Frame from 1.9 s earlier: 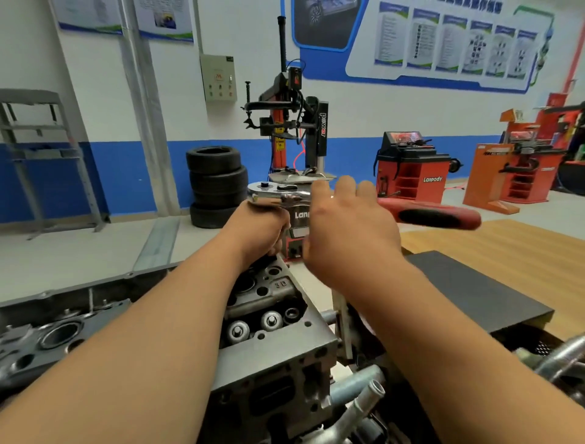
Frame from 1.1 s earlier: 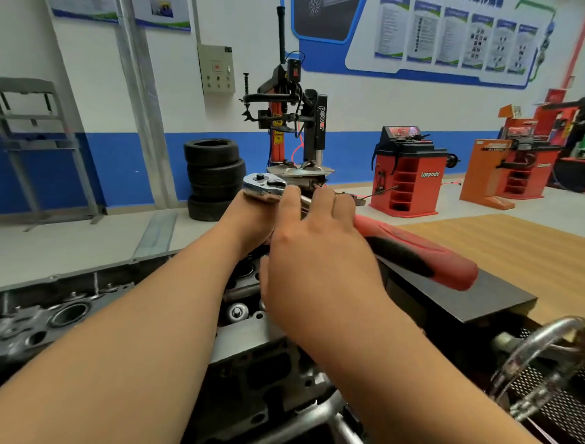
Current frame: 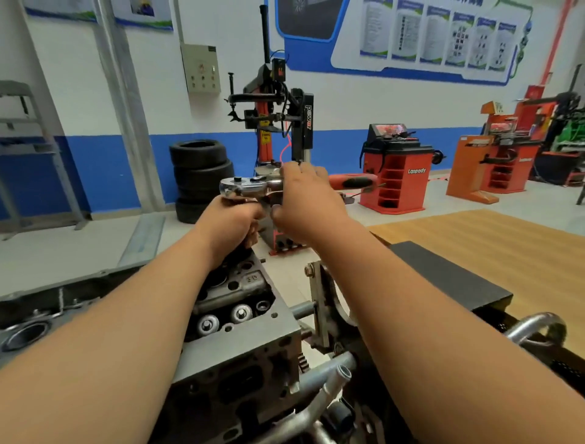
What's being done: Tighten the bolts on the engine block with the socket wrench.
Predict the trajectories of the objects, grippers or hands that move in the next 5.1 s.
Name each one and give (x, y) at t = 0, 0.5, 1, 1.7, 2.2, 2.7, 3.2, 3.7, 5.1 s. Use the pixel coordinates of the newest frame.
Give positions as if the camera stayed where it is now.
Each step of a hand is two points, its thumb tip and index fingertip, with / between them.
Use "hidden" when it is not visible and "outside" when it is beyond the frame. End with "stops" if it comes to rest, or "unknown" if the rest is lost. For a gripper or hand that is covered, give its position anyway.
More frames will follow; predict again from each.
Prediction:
socket wrench with red and black handle: (298, 185) (322, 203) (277, 178) (304, 185) (317, 192) (254, 176) (321, 229) (248, 177) (306, 185)
left hand: (259, 214)/(259, 216) (257, 215)/(262, 223) (257, 219)/(259, 223) (252, 216)/(259, 214) (250, 217)/(254, 219) (250, 218)/(257, 221) (257, 216)/(259, 218) (250, 221)/(255, 217) (262, 228)/(256, 226)
right hand: (273, 204)/(280, 173) (290, 230)/(293, 170) (271, 207)/(260, 175) (293, 206)/(276, 169) (294, 217)/(284, 161) (263, 210)/(240, 168) (267, 253)/(269, 182) (243, 207)/(236, 176) (295, 208)/(290, 174)

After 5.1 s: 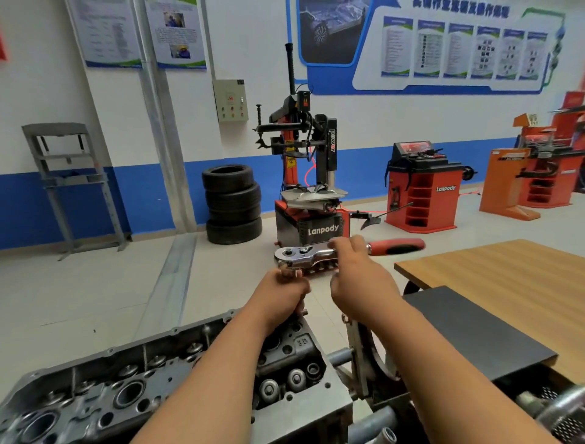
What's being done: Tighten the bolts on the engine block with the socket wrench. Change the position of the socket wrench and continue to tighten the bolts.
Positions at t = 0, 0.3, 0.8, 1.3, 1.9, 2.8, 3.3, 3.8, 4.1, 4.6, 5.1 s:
socket wrench with red and black handle: (346, 250) (282, 241) (352, 290) (303, 241) (347, 253) (338, 272) (318, 203) (225, 292) (206, 281) (232, 296) (245, 302)
left hand: (305, 287)/(302, 290) (299, 285)/(299, 294) (300, 286)/(300, 299) (298, 280)/(301, 281) (302, 280)/(304, 289) (292, 279)/(306, 281) (283, 231)/(291, 243) (127, 329)/(134, 329) (96, 320)/(106, 319) (157, 345)/(153, 338) (167, 331)/(164, 330)
right hand: (336, 271)/(330, 239) (282, 266)/(271, 237) (316, 331)/(329, 254) (303, 260)/(297, 238) (334, 271)/(335, 247) (278, 273)/(303, 259) (248, 204)/(276, 196) (152, 297)/(177, 279) (137, 288)/(157, 272) (130, 316)/(149, 289) (126, 314)/(153, 296)

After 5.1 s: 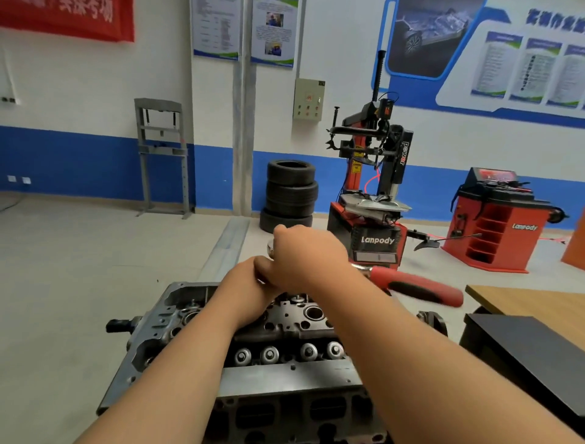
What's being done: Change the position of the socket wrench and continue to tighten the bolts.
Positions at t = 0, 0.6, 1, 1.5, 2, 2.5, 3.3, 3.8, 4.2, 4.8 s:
socket wrench with red and black handle: (355, 270) (343, 287) (328, 240) (341, 288) (313, 236) (358, 265) (310, 225) (279, 245) (288, 257) (299, 250)
left hand: (284, 278)/(280, 277) (271, 279)/(276, 291) (294, 270)/(295, 274) (273, 276)/(277, 287) (295, 271)/(288, 263) (295, 271)/(295, 279) (288, 260)/(288, 265) (231, 265)/(238, 255) (223, 227)/(237, 253) (229, 228)/(244, 247)
right hand: (261, 254)/(281, 245) (271, 249)/(287, 239) (257, 242)/(280, 245) (272, 273)/(281, 234) (319, 257)/(309, 231) (335, 306)/(343, 243) (300, 225)/(308, 228) (264, 246)/(277, 255) (263, 265)/(272, 273) (268, 247)/(278, 253)

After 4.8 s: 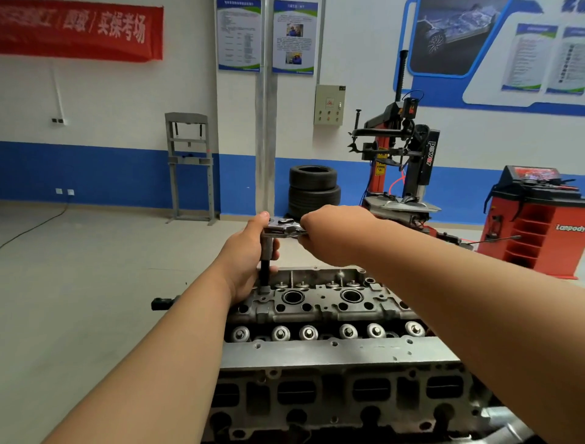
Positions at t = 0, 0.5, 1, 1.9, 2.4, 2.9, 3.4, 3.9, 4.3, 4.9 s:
socket wrench with red and black handle: (334, 233) (336, 245) (339, 227) (338, 241) (293, 218) (326, 227) (316, 222) (305, 218) (322, 224) (285, 217)
left hand: (265, 211)/(279, 230) (261, 218)/(281, 239) (264, 216)/(278, 241) (262, 222)/(273, 244) (272, 219)/(278, 247) (262, 216)/(278, 245) (268, 217)/(280, 249) (267, 216)/(279, 246) (267, 215)/(280, 252) (286, 235)/(281, 255)
right hand: (303, 230)/(313, 236) (313, 244)/(312, 235) (337, 222)/(332, 227) (338, 240)/(329, 238) (302, 230)/(295, 212) (327, 255)/(311, 203) (320, 241)/(309, 216) (300, 231)/(298, 225) (312, 245)/(314, 222) (293, 231)/(288, 217)

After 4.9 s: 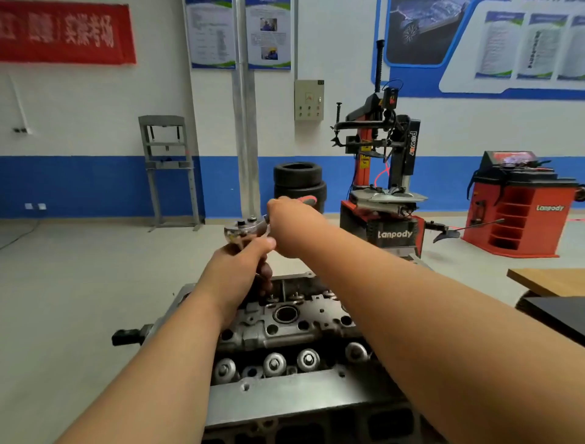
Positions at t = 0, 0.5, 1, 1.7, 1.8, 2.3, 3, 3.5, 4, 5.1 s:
socket wrench with red and black handle: (271, 218) (324, 263) (255, 224) (329, 242) (315, 227) (304, 222) (259, 223) (327, 257) (257, 219) (287, 219)
left hand: (273, 240)/(268, 263) (264, 248)/(267, 263) (263, 250)/(264, 262) (276, 249)/(278, 253) (279, 241)/(276, 238) (261, 264)/(277, 265) (274, 254)/(275, 266) (261, 249)/(273, 256) (266, 258)/(275, 266) (262, 256)/(276, 264)
right hand: (281, 233)/(274, 218) (296, 326)/(286, 233) (256, 228)/(256, 228) (301, 273)/(304, 242) (308, 260)/(297, 222) (306, 256)/(298, 218) (262, 228)/(265, 225) (301, 323)/(294, 231) (256, 229)/(253, 221) (293, 253)/(287, 215)

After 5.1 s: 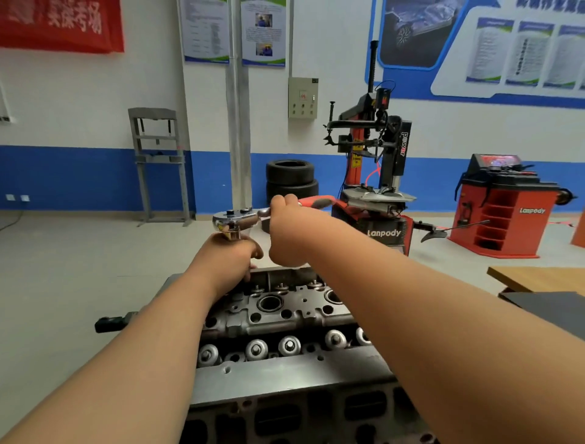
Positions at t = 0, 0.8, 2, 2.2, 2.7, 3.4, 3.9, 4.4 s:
socket wrench with red and black handle: (274, 212) (247, 215) (269, 211) (319, 241) (247, 214) (311, 224) (257, 209) (315, 227)
left hand: (249, 249)/(263, 257) (259, 247)/(262, 258) (252, 245)/(266, 247) (249, 249)/(269, 252) (259, 249)/(259, 271) (265, 240)/(259, 264) (255, 245)/(253, 268) (257, 246)/(255, 269)
right hand: (280, 246)/(275, 208) (249, 218)/(252, 216) (274, 240)/(273, 205) (311, 278)/(296, 209) (259, 218)/(267, 221) (298, 243)/(306, 235) (247, 226)/(253, 214) (299, 249)/(299, 228)

